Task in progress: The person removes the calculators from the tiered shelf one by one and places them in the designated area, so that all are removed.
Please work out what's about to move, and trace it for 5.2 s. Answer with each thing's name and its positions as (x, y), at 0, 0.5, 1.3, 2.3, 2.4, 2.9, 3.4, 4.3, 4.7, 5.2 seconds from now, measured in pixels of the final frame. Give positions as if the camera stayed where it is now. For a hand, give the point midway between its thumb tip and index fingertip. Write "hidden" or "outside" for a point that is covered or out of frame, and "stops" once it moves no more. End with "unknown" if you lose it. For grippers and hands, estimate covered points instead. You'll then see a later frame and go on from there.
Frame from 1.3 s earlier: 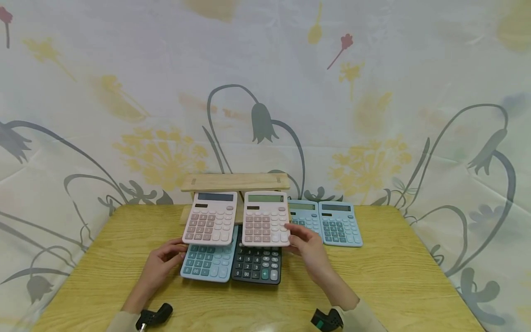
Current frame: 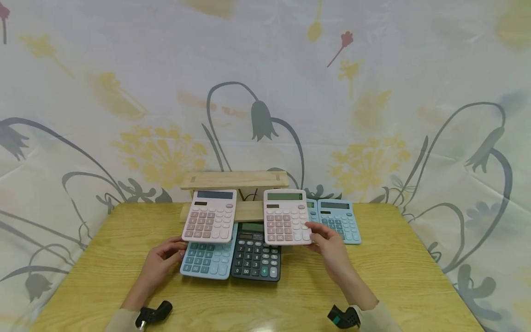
pink calculator with green display: (287, 217) (298, 216) (334, 221) (377, 223) (380, 225) (384, 226) (382, 223) (380, 223) (376, 222) (375, 222)
right hand: (309, 228) (321, 227) (357, 234) (399, 237) (401, 238) (407, 238) (407, 236) (407, 234) (404, 233) (401, 235)

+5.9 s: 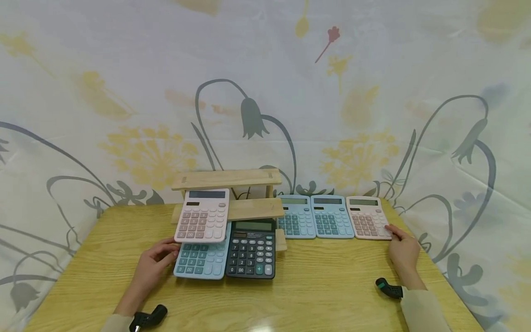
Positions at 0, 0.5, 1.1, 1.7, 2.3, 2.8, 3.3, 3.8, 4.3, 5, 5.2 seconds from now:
right hand: (393, 230) (387, 227) (390, 225) (394, 224) (399, 220) (369, 209) (338, 209) (306, 217) (280, 220) (252, 225) (244, 227)

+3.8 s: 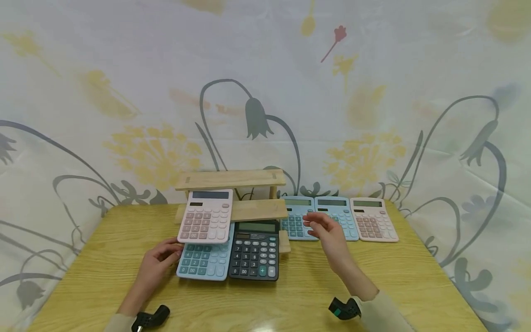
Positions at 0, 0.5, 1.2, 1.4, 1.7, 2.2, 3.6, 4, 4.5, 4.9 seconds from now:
right hand: (310, 218) (283, 221) (255, 227) (247, 228) (238, 230) (228, 230) (227, 228) (229, 229) (233, 230) (236, 231)

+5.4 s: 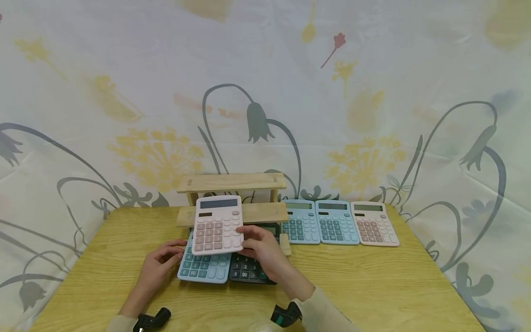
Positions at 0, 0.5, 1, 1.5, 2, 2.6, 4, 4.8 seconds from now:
pink calculator with dark display: (218, 224) (223, 226) (225, 225) (228, 226) (231, 226) (238, 227) (259, 225) (277, 223)
right hand: (241, 234) (246, 236) (249, 236) (251, 236) (255, 237) (262, 237) (283, 235) (301, 234)

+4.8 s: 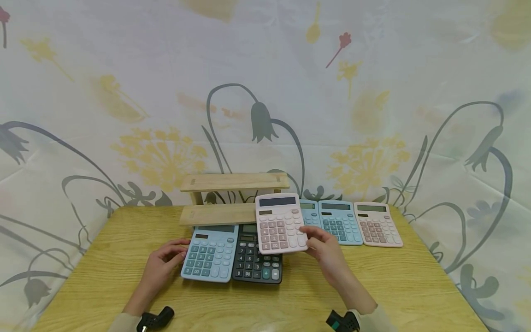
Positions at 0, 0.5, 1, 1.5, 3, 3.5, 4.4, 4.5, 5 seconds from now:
pink calculator with dark display: (280, 223) (294, 225) (306, 225) (318, 229) (319, 254) stops
right hand: (304, 234) (317, 236) (329, 238) (339, 243) (342, 265) stops

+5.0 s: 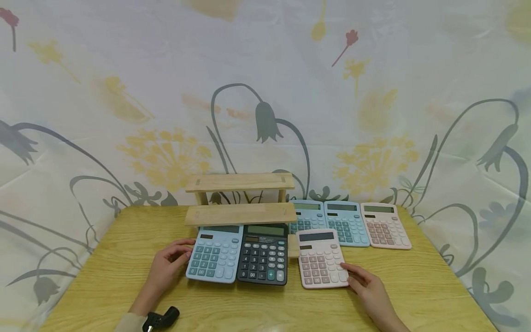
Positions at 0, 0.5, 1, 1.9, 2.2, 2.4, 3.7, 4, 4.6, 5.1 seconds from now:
right hand: (346, 269) (346, 270) (346, 270) (345, 269) (347, 268) (349, 265) (319, 262) (309, 264) (294, 266) (288, 264)

